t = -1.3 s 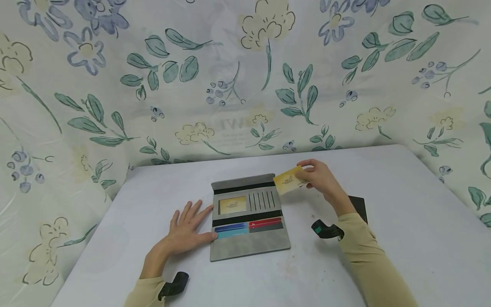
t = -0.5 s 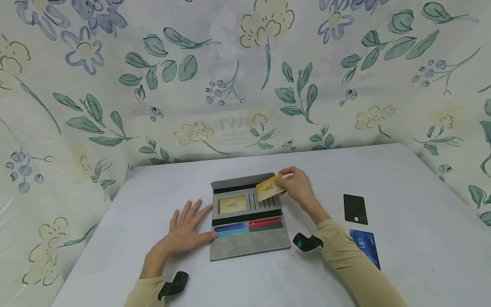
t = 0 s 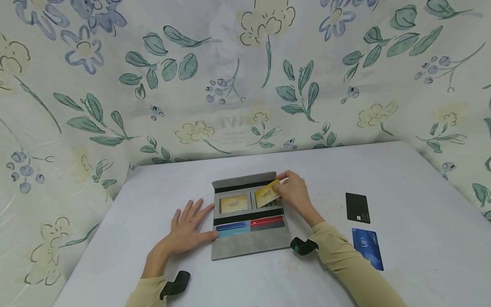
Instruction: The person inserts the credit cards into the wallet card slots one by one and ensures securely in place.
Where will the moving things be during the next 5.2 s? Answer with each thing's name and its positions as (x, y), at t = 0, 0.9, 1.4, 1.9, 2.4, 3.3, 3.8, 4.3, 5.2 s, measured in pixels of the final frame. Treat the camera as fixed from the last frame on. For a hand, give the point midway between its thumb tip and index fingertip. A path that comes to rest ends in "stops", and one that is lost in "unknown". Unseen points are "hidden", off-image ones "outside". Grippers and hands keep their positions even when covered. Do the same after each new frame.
gold credit card: (268, 194) (267, 195) (263, 197) (260, 199) stops
right hand: (263, 183) (261, 184) (256, 190) (252, 195) (247, 200) (247, 196) (245, 198) (255, 198) (301, 202)

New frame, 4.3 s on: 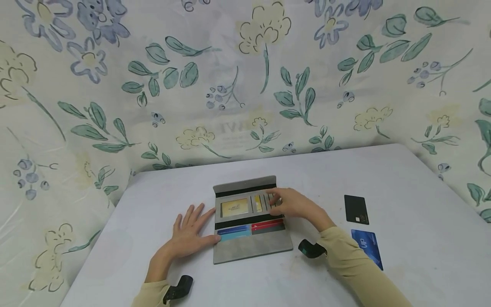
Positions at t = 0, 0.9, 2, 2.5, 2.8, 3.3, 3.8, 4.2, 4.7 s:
black credit card: (356, 210) (356, 210) (357, 209) (358, 209) (359, 208) (359, 206) (351, 203) (330, 194) (301, 187)
right hand: (255, 201) (301, 205) (336, 207) (339, 204) (342, 198) (346, 193) (340, 189) (322, 182) (297, 178)

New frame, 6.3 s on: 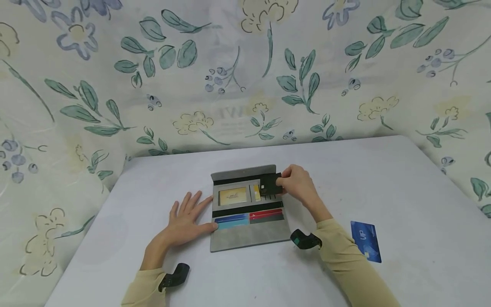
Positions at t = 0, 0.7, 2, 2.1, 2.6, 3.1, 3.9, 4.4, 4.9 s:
black credit card: (272, 184) (272, 188) (273, 189) (273, 189) (272, 190) (270, 188) (269, 191) (265, 192) (262, 192)
right hand: (267, 180) (271, 184) (272, 184) (273, 183) (270, 180) (268, 180) (265, 190) (258, 190) (252, 191)

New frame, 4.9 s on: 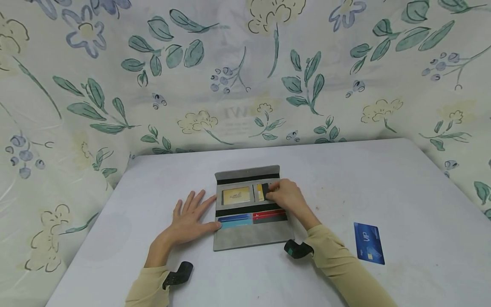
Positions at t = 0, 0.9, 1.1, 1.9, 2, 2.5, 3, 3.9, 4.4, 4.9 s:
right hand: (256, 191) (255, 196) (259, 198) (311, 210) (316, 212) (337, 227) (344, 234) (344, 234) (345, 228) (351, 222)

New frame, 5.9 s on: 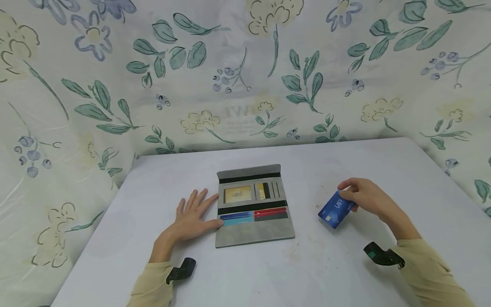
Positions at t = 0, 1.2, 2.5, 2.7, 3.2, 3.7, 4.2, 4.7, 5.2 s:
blue credit card: (336, 209) (289, 175) (282, 182) (282, 183) (282, 185) (281, 183) (281, 180) (278, 182) (278, 184)
right hand: (325, 191) (288, 166) (280, 176) (280, 178) (279, 180) (277, 172) (276, 170) (271, 175) (274, 184)

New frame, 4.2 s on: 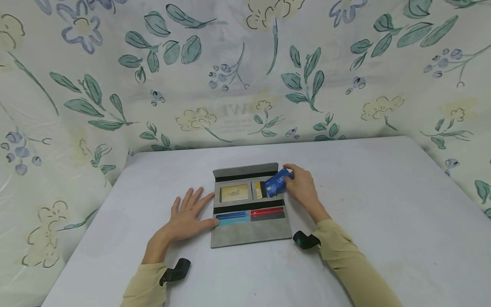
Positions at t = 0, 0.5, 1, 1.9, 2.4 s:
right hand: (274, 172) (268, 176) (271, 186) (262, 191) (258, 194)

